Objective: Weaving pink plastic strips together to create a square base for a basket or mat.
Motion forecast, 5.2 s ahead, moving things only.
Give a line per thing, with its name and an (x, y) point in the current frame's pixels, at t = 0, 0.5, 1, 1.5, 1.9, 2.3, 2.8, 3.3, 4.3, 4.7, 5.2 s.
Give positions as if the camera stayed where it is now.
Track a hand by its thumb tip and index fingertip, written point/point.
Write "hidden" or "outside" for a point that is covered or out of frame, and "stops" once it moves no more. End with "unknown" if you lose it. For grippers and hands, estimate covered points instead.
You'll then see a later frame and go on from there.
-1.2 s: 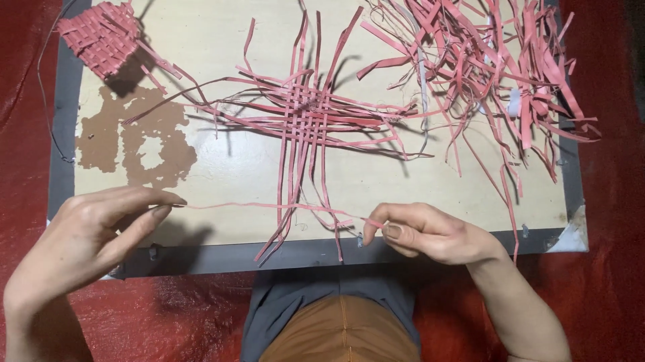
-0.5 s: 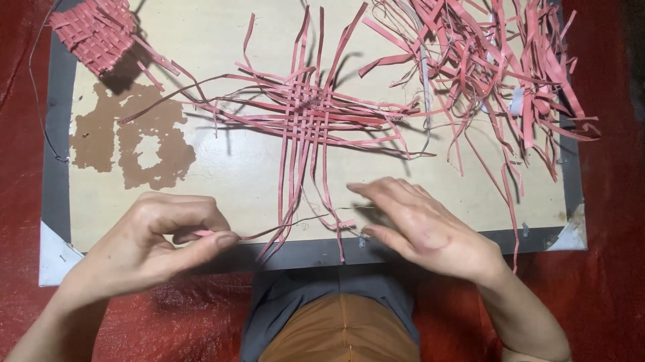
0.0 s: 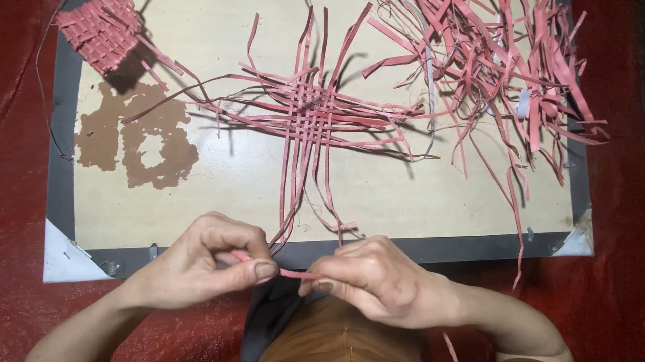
long pink plastic strip: (300, 275) (338, 289) (302, 254) (197, 215) (207, 162) (259, 32) (318, 39) (315, 30) (310, 22) (300, 29) (252, 41)
left hand: (275, 271)/(257, 286) (232, 273)/(216, 289) (181, 252)/(179, 262) (192, 241)/(200, 175) (175, 174)/(201, 174) (217, 81)/(235, 69) (285, 72)/(297, 58) (286, 53)/(297, 53) (294, 36)/(300, 39) (295, 66)/(304, 64) (289, 88)/(296, 87)
right hand: (317, 287)/(303, 289) (373, 304)/(362, 339) (406, 268)/(387, 296) (304, 211)/(304, 237) (336, 160)/(326, 154) (276, 154)/(289, 101) (275, 163)/(288, 115) (274, 156)/(291, 118) (275, 155)/(289, 117) (273, 155)/(287, 111) (276, 156)/(288, 110)

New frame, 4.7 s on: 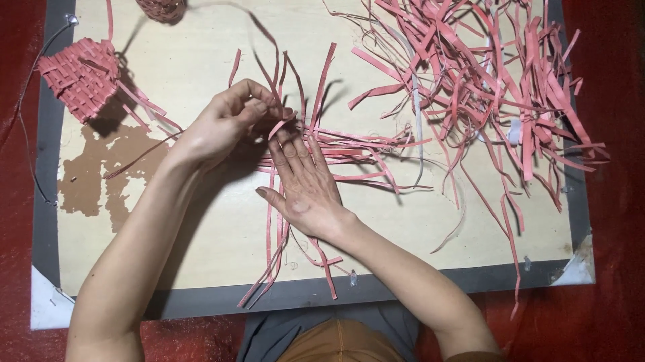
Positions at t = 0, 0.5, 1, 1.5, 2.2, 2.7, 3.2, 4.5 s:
long pink plastic strip: (275, 70) (226, 85) (262, 178) (302, 139) (302, 117) (297, 117) (292, 117) (291, 117)
left hand: (271, 107)/(281, 104) (267, 128)/(275, 127) (280, 155)/(288, 156) (289, 125)/(296, 120) (286, 110)/(296, 103) (273, 99)/(289, 87) (264, 106)/(258, 108) (276, 150)/(281, 118)
right hand: (257, 190)/(271, 143) (260, 191)/(271, 143) (259, 193)/(272, 149) (263, 190)/(274, 151) (259, 188)/(271, 137) (257, 189)/(268, 139) (258, 187)/(269, 136) (270, 192)/(273, 142)

